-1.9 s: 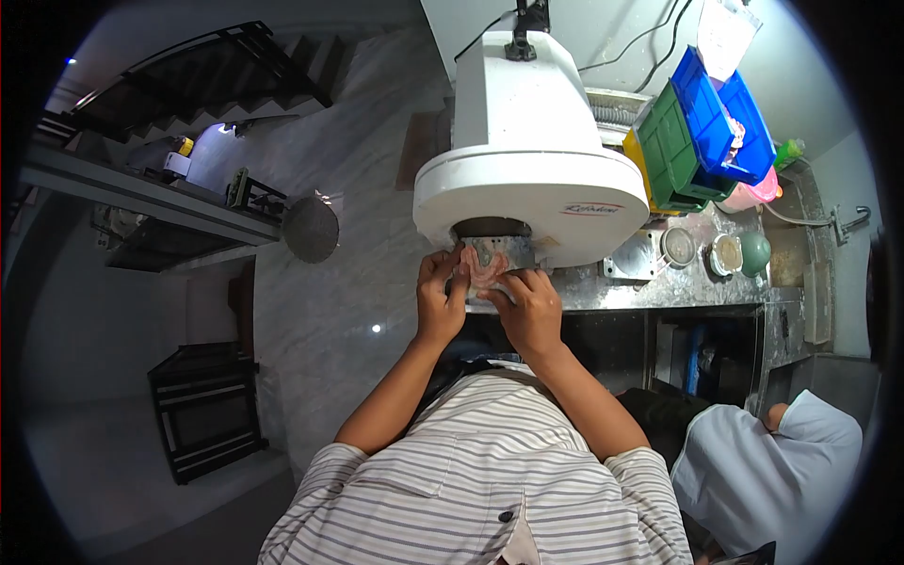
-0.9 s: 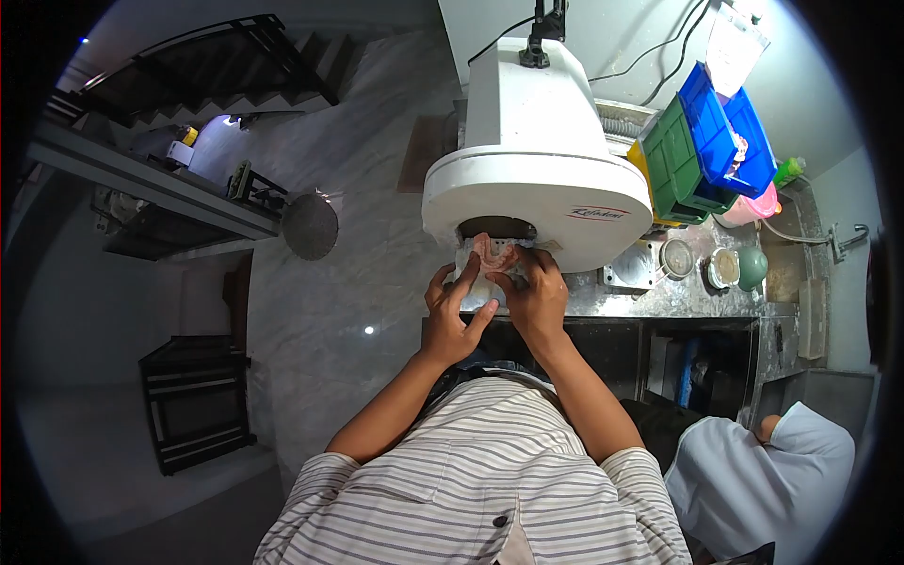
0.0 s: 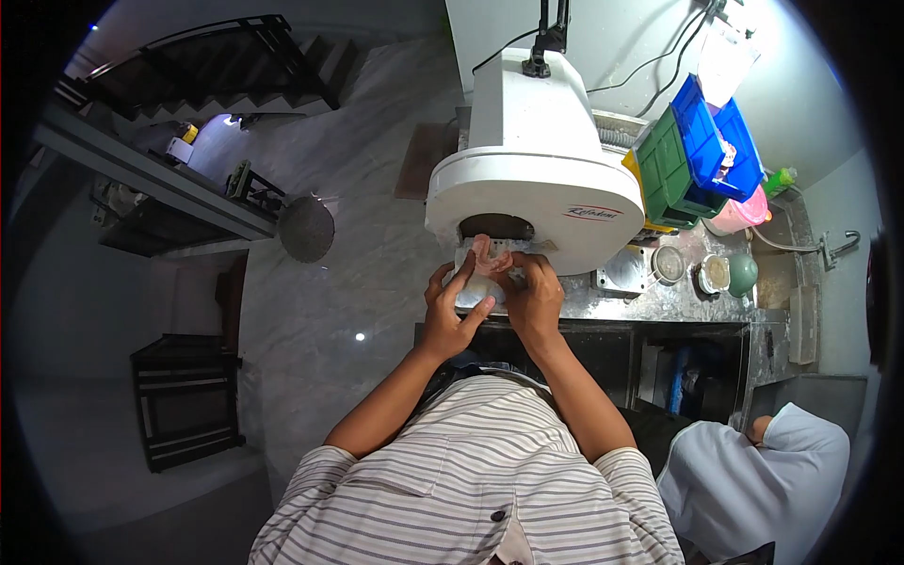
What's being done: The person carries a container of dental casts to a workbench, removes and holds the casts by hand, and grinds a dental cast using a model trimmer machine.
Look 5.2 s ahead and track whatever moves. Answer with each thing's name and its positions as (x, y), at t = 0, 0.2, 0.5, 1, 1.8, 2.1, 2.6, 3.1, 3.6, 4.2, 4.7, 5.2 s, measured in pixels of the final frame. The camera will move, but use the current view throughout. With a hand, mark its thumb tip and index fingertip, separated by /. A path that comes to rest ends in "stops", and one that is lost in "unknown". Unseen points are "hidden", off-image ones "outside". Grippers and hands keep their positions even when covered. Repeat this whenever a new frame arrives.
pink dental cast: (489, 257) (485, 265) (493, 291) (501, 294) (494, 270) (493, 256) (494, 254) (492, 253) (491, 252) (491, 251) (491, 251) (486, 262)
left hand: (490, 302)/(473, 257) (477, 309)/(464, 266) (477, 340)/(467, 288) (487, 345)/(474, 293) (485, 297)/(476, 271) (487, 272)/(476, 256) (491, 271)/(480, 258) (494, 268)/(484, 257) (495, 266)/(484, 256) (494, 265)/(484, 252) (492, 264)/(483, 256) (483, 279)/(478, 256)
right hand: (497, 273)/(512, 256) (502, 287)/(512, 273) (515, 311)/(534, 295) (522, 317)/(541, 296) (517, 279)/(518, 271) (514, 266)/(516, 255) (512, 268)/(516, 249) (513, 267)/(513, 247) (512, 266)/(514, 244) (512, 264)/(516, 244) (511, 262)/(516, 243) (497, 285)/(505, 265)

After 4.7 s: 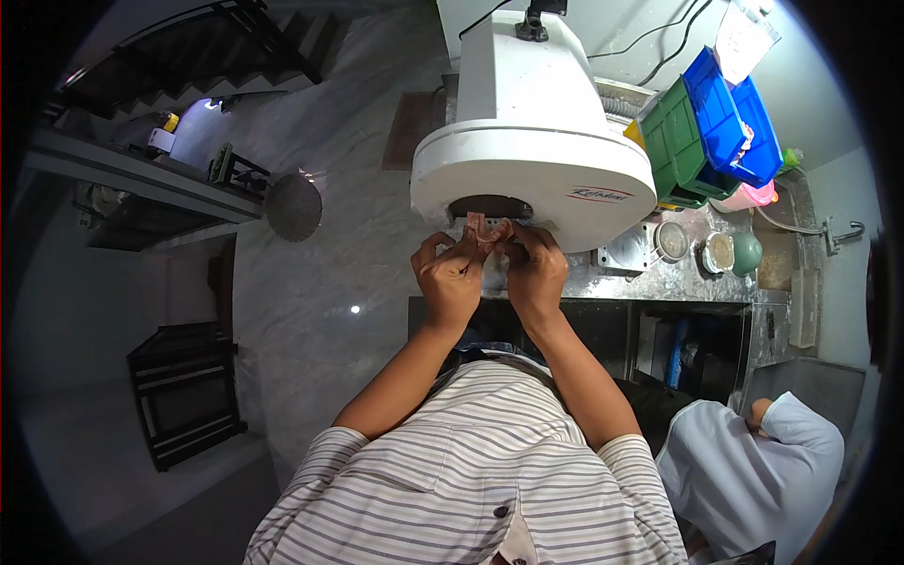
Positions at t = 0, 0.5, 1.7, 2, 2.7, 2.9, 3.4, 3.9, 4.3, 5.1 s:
left hand: (487, 246)/(477, 238) (478, 263)/(471, 239) (474, 251)/(463, 233) (474, 251)/(454, 236) (472, 249)/(458, 232) (471, 248)/(455, 232) (469, 248)/(458, 229) stops
right hand: (507, 243)/(513, 223) (493, 269)/(501, 247) (488, 256)/(492, 243) (488, 256)/(492, 243) (483, 254)/(488, 242) stops

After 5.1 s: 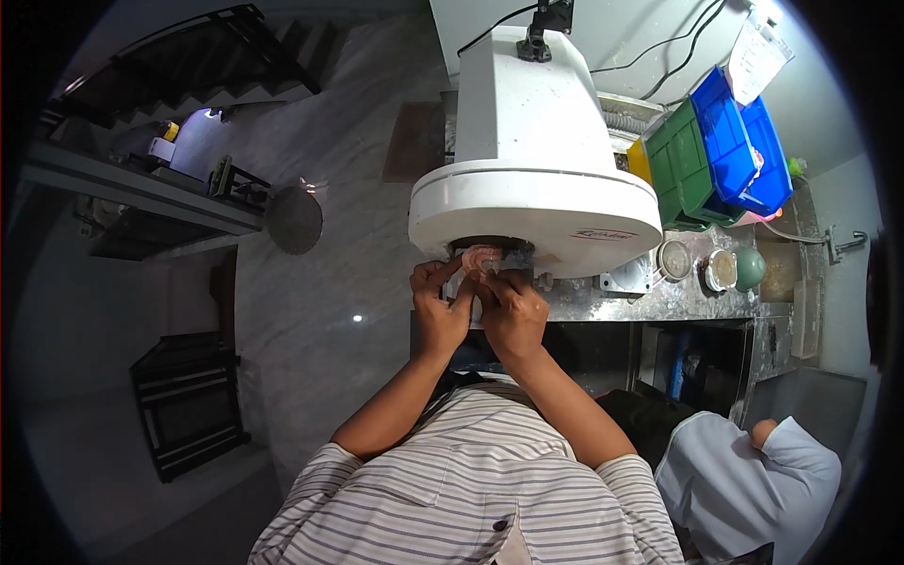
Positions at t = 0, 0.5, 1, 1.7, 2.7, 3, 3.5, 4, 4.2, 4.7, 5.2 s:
right hand: (483, 287)/(486, 275) (480, 286)/(483, 275) (499, 282)/(509, 265) (503, 282)/(506, 269) (511, 272)/(501, 258) (503, 269)/(502, 260) (506, 274)/(502, 265) (504, 268)/(506, 266) (503, 268)/(506, 268) stops

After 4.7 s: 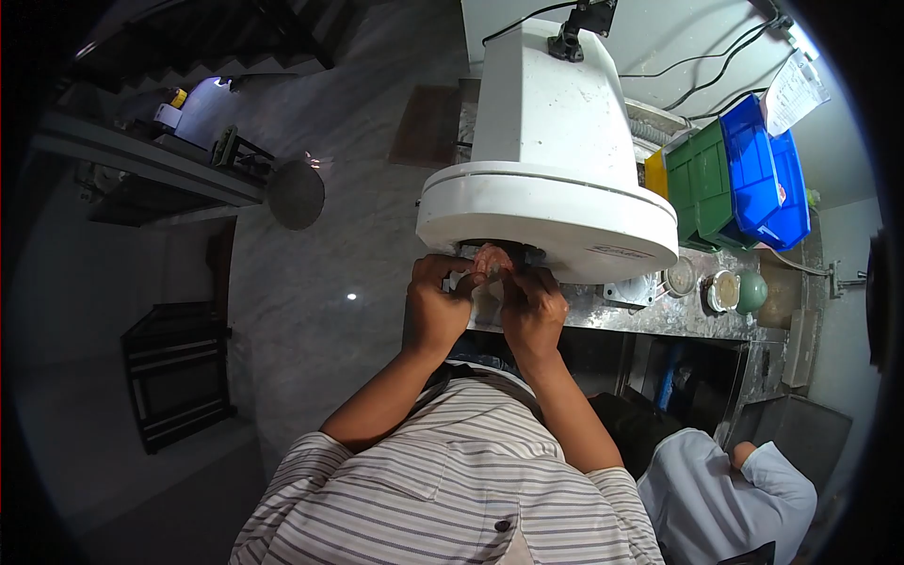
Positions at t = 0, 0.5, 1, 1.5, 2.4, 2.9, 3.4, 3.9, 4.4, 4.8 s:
left hand: (478, 277)/(466, 267) (480, 281)/(469, 269) (474, 272)/(466, 264) (473, 267)/(451, 280) (471, 262)/(440, 280) (468, 257)/(438, 281) (471, 257)/(437, 280) (471, 254)/(437, 280) (471, 256)/(437, 281) (471, 284)/(449, 279)
right hand: (508, 272)/(513, 275) (509, 274)/(514, 276) (498, 279)/(508, 285) (489, 283)/(500, 285) (483, 281)/(495, 290) (481, 283)/(490, 289) (474, 284)/(483, 294) (473, 283)/(482, 291) (467, 288)/(476, 291) (493, 282)/(512, 260)

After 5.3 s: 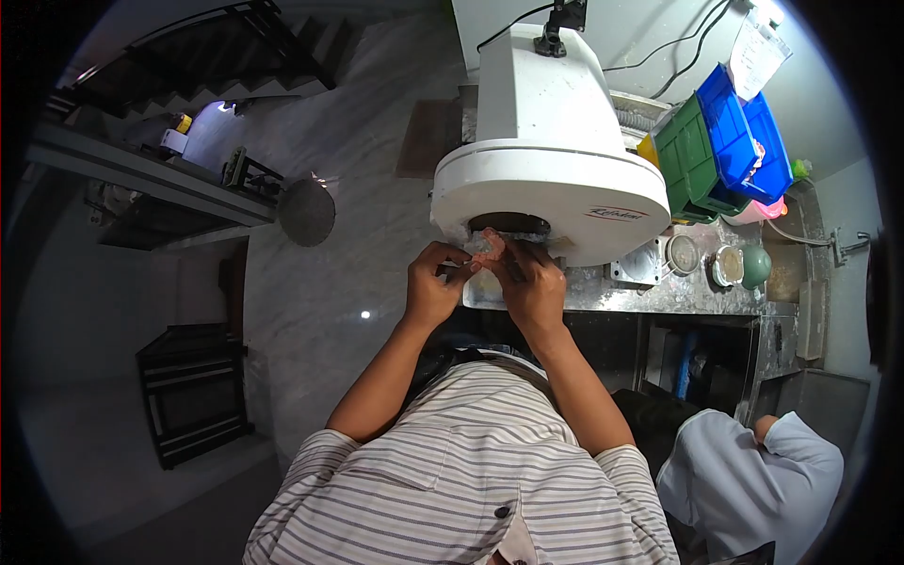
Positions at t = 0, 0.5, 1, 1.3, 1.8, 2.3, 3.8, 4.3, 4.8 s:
pink dental cast: (490, 249) (488, 247) (491, 247) (496, 251) (498, 245) (487, 258) (500, 231) stops
left hand: (475, 267)/(464, 258) (467, 253)/(463, 251) (472, 250)/(462, 252) (476, 257)/(472, 250) (485, 263)/(480, 241) (494, 269)/(483, 246) (482, 241)/(460, 238) (482, 232)/(448, 177) (486, 240)/(450, 179)
right hand: (486, 262)/(498, 235) (488, 264)/(504, 252) (491, 268)/(507, 250) (498, 269)/(509, 242) (501, 261)/(509, 244) (502, 282)/(505, 265) (517, 250)/(513, 238) stops

